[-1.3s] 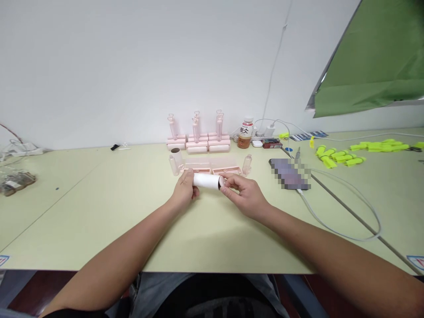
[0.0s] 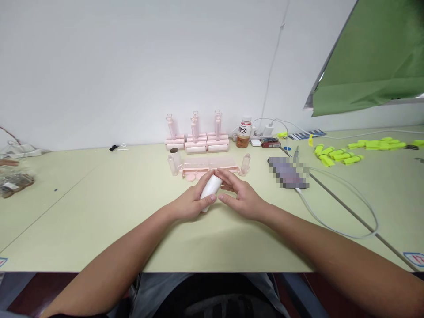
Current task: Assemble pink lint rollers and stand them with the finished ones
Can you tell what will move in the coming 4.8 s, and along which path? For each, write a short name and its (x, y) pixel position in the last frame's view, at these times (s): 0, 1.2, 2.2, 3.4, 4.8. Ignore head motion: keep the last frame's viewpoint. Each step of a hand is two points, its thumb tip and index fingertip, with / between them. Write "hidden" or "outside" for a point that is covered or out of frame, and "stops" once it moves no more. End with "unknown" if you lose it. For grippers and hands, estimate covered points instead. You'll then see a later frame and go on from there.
white lint paper roll: (211, 190) (204, 183) (198, 179) (208, 193) (211, 196)
pink roller frame: (227, 170) (226, 170) (221, 206) (217, 207) (223, 196)
left hand: (217, 195)/(214, 170) (209, 182)/(202, 164) (201, 174)/(194, 162) (215, 185)/(212, 176) (219, 202)/(226, 195)
right hand: (221, 194)/(215, 169) (235, 183)/(236, 174) (234, 191)/(227, 189) (220, 184)/(221, 191) (218, 196)/(218, 204)

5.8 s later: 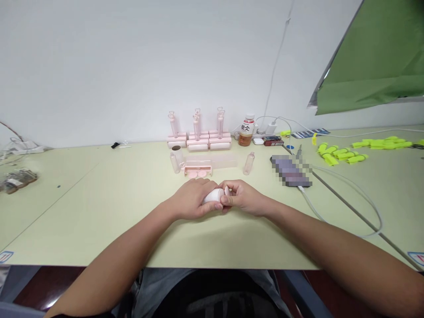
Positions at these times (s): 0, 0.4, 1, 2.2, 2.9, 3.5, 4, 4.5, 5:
white lint paper roll: (212, 196) (210, 192) (210, 191) (195, 180) (194, 182) (197, 185) (199, 187) (200, 188) (198, 184)
pink roller frame: (226, 193) (220, 190) (220, 190) (202, 185) (202, 184) (204, 187) (206, 190) (207, 191) (207, 186)
translucent pink handle: (248, 163) (248, 163) (248, 163) (249, 163) (221, 188) (222, 191) (226, 192) (226, 194) (227, 189)
left hand: (224, 206)/(216, 200) (222, 201)/(212, 195) (220, 199)/(211, 191) (204, 172)/(198, 170) (205, 173)/(201, 169) (208, 177)/(205, 172) (212, 180)/(206, 172) (213, 180)/(208, 174) (211, 175)/(204, 170)
right hand: (219, 200)/(223, 198) (217, 196)/(221, 194) (216, 196)/(214, 189) (247, 161)/(251, 154) (220, 194)/(212, 184) (225, 194)/(215, 188) (224, 196)/(215, 191) (225, 194)/(215, 186) (233, 172)/(227, 169)

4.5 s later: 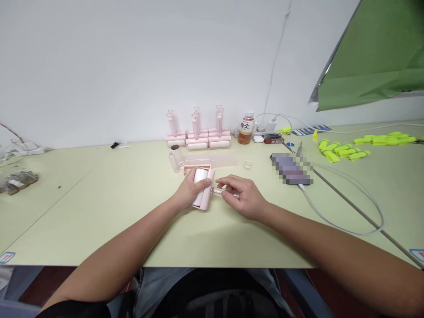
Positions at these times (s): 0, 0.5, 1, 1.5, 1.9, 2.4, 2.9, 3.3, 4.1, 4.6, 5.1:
white lint paper roll: (199, 187) (198, 183) (190, 177) (190, 177) (191, 179) (195, 182) (196, 184) (195, 183) (216, 170) (239, 146) (240, 144)
pink roller frame: (207, 190) (206, 185) (199, 178) (198, 178) (200, 180) (203, 184) (204, 185) (203, 185) (224, 171) (248, 149) (249, 148)
translucent pink handle: (225, 193) (226, 188) (218, 176) (217, 176) (219, 179) (223, 184) (223, 185) (223, 186) (247, 170) (272, 160) (273, 162)
pink handle cap with loop: (248, 165) (246, 167) (245, 169) (236, 176) (238, 180) (245, 186) (247, 187) (244, 188) (272, 170) (299, 169) (303, 175)
translucent roller cover: (224, 159) (224, 159) (224, 159) (224, 159) (224, 159) (224, 159) (224, 159) (224, 159) hidden hidden (219, 142)
left hand: (212, 179)/(207, 173) (210, 174)/(203, 169) (199, 167)/(193, 164) (200, 167)/(194, 165) (203, 170)/(198, 167) (208, 172)/(202, 169) (208, 174)/(202, 169) (208, 173)/(201, 168) (217, 152)/(217, 161) (228, 169)/(231, 157) (217, 141)/(217, 140)
right hand: (224, 193)/(214, 185) (232, 171)/(227, 168) (243, 173)/(241, 172) (233, 174)/(234, 170) (235, 179)/(228, 173) (241, 159)/(236, 178) (236, 163)/(241, 178) (234, 168)/(242, 178) (232, 173)/(229, 168) (255, 157)/(255, 149) (255, 158)/(255, 149)

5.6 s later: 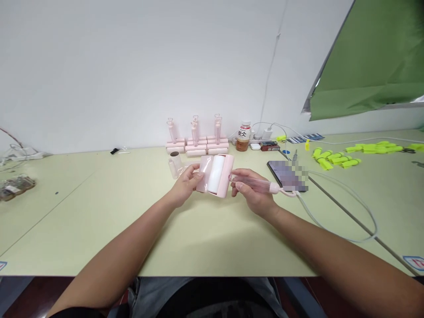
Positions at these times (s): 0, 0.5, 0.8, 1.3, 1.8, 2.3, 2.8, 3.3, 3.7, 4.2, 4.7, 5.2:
pink roller frame: (225, 176) (224, 178) (223, 180) (223, 180) (224, 181) (220, 182) (221, 185) (221, 186) (222, 186) (223, 186) (165, 138) (175, 149)
translucent pink handle: (251, 183) (247, 183) (247, 181) (247, 180) (246, 177) (241, 181) (238, 188) (234, 188) (232, 188) (236, 180) (154, 126) (171, 138)
pink handle cap with loop: (276, 188) (271, 186) (271, 183) (270, 179) (268, 173) (262, 179) (258, 192) (232, 189) (235, 176) (251, 175) (143, 114) (168, 128)
translucent roller cover: (205, 173) (204, 176) (207, 178) (207, 179) (206, 185) (210, 183) (213, 182) hidden hidden hidden (166, 144) hidden
left hand: (205, 172)/(206, 168) (205, 174)/(206, 170) (206, 175)/(208, 171) (208, 174)/(208, 172) (207, 175)/(209, 178) (211, 176)/(213, 175) (213, 178)/(212, 166) (242, 192)/(241, 195) (241, 196)/(234, 181) (216, 195)/(215, 184) (161, 148)/(160, 137) (169, 158)/(170, 147)
right hand: (236, 184)/(233, 175) (232, 184)/(228, 176) (232, 183)/(228, 177) (233, 178)/(229, 175) (232, 176)/(229, 176) (227, 180)/(225, 178) (222, 193)/(219, 187) (217, 200)/(223, 201) (219, 196)/(229, 203) (227, 186)/(226, 189) (231, 185)/(225, 181) (227, 189)/(222, 185)

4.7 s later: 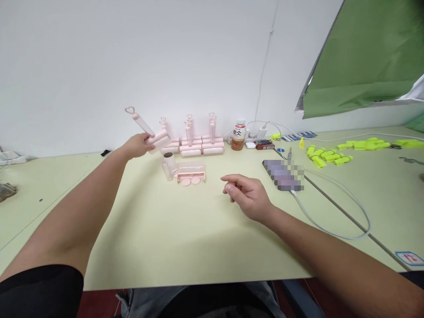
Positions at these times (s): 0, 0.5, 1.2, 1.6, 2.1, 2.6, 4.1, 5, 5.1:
pink roller frame: (157, 139) (169, 149) stops
translucent pink handle: (144, 126) (164, 138) stops
pink handle cap with loop: (132, 113) (160, 128) stops
translucent roller cover: (160, 145) hidden hidden hidden (168, 156) stops
white lint paper roll: (170, 162) (170, 162) (169, 163) (167, 141) (237, 177) (227, 183) (218, 197) stops
pink round end cap: (195, 180) (195, 180) (195, 180) (195, 180) hidden hidden (207, 184) stops
left hand: (154, 149)/(153, 138) (163, 159)/(163, 148) (176, 154)/(168, 153) (174, 142)/(167, 136) (216, 196)/(211, 183) (211, 202)/(204, 187) (210, 181)/(206, 182) (212, 187)/(212, 181) (213, 190)/(208, 173)
right hand: (227, 187)/(220, 182) (223, 191)/(217, 187) (220, 193)/(214, 190) (220, 192)/(215, 190) (231, 171)/(228, 173) (221, 184)/(223, 181) (212, 203)/(213, 198) stops

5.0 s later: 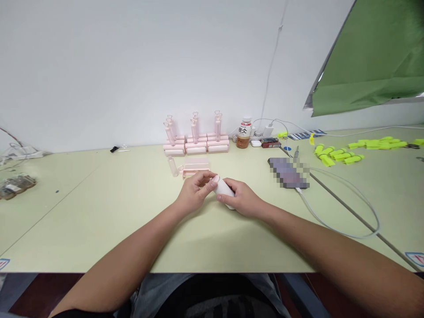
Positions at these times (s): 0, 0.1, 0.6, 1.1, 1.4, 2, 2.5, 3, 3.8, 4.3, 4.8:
white lint paper roll: (225, 191) (224, 190) (226, 188) (228, 189) (230, 188) (230, 175) (228, 176) (230, 174) (231, 173) (228, 175) (224, 184)
pink round end cap: (215, 179) (215, 179) (219, 174) (222, 173) (229, 170) hidden hidden hidden hidden hidden hidden
pink round end cap: hidden hidden hidden (197, 183) (201, 179) (208, 177) (210, 175) (214, 171) (215, 169) (212, 175) (214, 193)
pink roller frame: (193, 172) (193, 172) (193, 172) (193, 172) (193, 172) (193, 172) (193, 172) (193, 172) (198, 172) (201, 184) (204, 179)
left hand: (217, 182)/(217, 177) (218, 185)/(213, 169) (202, 181)/(206, 169) (198, 187)/(199, 185) (204, 174)/(208, 178) (208, 171)/(204, 180) (211, 174)/(208, 178) (200, 170)/(201, 164) (188, 176)/(194, 169) (200, 187)/(194, 187) (207, 191)/(210, 175)
right hand: (217, 196)/(217, 191) (216, 194)/(217, 190) (218, 189)/(219, 180) (221, 185)/(222, 168) (224, 180)/(229, 172) (232, 172)/(236, 167) (229, 175)/(234, 171) (233, 171)/(236, 169) (236, 170)/(238, 168) (233, 172)/(236, 168) (229, 172)/(230, 176)

